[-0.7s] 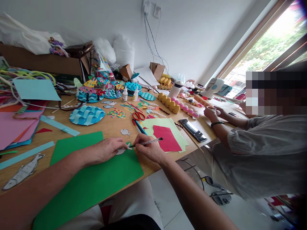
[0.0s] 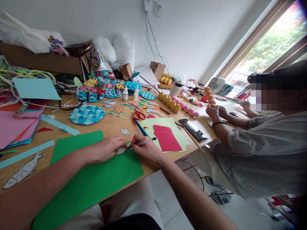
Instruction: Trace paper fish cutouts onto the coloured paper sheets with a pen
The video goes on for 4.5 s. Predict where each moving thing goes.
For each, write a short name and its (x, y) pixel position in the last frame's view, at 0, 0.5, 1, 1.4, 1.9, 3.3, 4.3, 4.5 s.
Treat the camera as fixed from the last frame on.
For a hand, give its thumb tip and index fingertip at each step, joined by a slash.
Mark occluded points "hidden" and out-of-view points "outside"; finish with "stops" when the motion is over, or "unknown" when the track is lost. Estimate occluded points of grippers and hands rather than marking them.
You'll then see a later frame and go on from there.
pen with black end: (142, 143) (146, 143) (148, 143) (149, 144) (146, 144) (146, 143) (144, 143) (143, 142)
left hand: (119, 149)/(126, 151) (123, 149)/(130, 151) (126, 150)/(131, 151) (125, 150)/(130, 152) stops
right hand: (134, 147)/(133, 148) (138, 148)/(137, 149) (141, 147)/(139, 149) (140, 148)/(139, 149) (138, 147)/(137, 147) (138, 146)/(137, 146) stops

